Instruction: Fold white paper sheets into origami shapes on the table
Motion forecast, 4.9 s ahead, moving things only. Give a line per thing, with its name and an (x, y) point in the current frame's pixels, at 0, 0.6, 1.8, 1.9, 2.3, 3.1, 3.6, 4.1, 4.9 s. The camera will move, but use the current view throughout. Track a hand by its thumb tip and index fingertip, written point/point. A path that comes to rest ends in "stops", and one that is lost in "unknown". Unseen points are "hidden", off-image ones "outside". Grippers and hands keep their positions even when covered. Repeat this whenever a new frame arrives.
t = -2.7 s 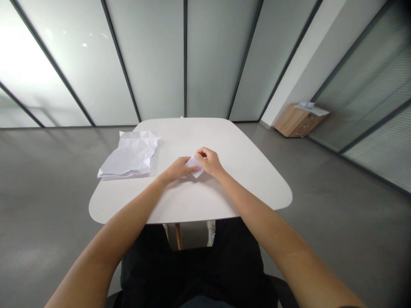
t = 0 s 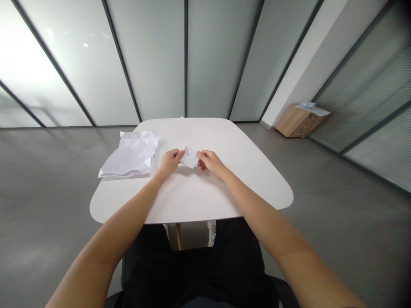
folded white origami paper: (189, 157) (191, 162) (188, 158) (188, 158) (188, 158) (191, 161) (193, 162) (193, 166) (192, 167)
left hand: (184, 151)/(179, 161) (193, 156)/(191, 161) (189, 153)/(187, 158) (189, 153)/(186, 158) (188, 153)/(186, 158) (192, 157)/(189, 160) (188, 163)/(187, 154) (185, 166)/(189, 167) (184, 169)/(185, 169)
right hand: (196, 151)/(199, 160) (194, 156)/(200, 163) (189, 158)/(196, 168) (188, 161)/(195, 168) (188, 163)/(193, 170) (196, 156)/(197, 156) (199, 160)/(199, 158) (200, 165)/(197, 164) (199, 172)/(196, 168)

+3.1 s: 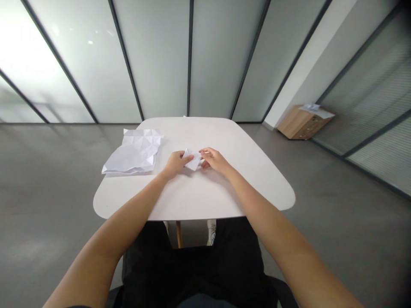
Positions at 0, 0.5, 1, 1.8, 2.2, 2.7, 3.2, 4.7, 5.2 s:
folded white origami paper: (193, 160) (195, 161) (195, 165) (194, 166) stops
left hand: (194, 156)/(191, 160) (190, 162)/(189, 153) (187, 165)/(190, 166) (186, 168)/(187, 168) (186, 166)/(188, 167) (187, 166)/(188, 166) (185, 166)/(186, 163) (188, 164)/(190, 163) (187, 165)/(191, 162)
right hand: (198, 155)/(199, 155) (201, 159)/(201, 158) (202, 165)/(199, 164) (201, 171)/(198, 168) (201, 168)/(199, 168) (202, 165)/(201, 165) (202, 165)/(202, 165) (198, 164)/(199, 163) (198, 165)/(202, 164)

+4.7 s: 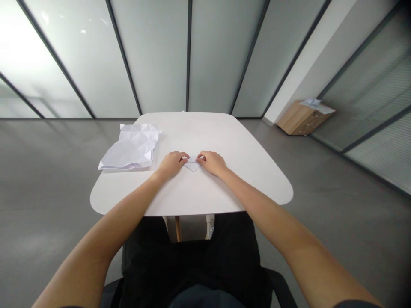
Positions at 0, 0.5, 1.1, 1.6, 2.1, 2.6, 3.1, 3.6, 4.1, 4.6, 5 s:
left hand: (186, 160)/(189, 158) (186, 160)/(190, 158) (183, 160)/(189, 157) (183, 164)/(193, 165) (184, 163)/(189, 165) (179, 164)/(184, 165) (178, 164)/(182, 166) (187, 169)/(194, 163) (195, 168)/(193, 162) stops
right hand: (197, 160)/(198, 159) (197, 160)/(201, 160) (202, 161)/(200, 159) (206, 158)/(198, 155) (205, 165)/(194, 162) (207, 165)/(195, 161) (206, 164)/(197, 162) (205, 166)/(196, 162) (202, 165)/(194, 159) (206, 167)/(196, 160) (212, 170)/(200, 166)

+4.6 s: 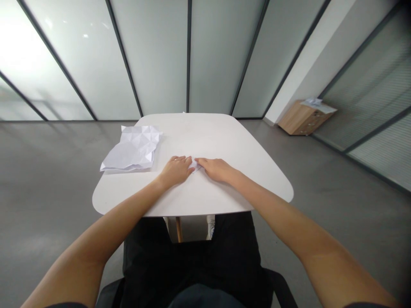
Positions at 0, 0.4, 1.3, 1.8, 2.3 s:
left hand: (193, 168)/(192, 160) (193, 169)/(192, 160) (189, 170)/(186, 168) (188, 168)/(185, 167) (187, 162)/(187, 163)

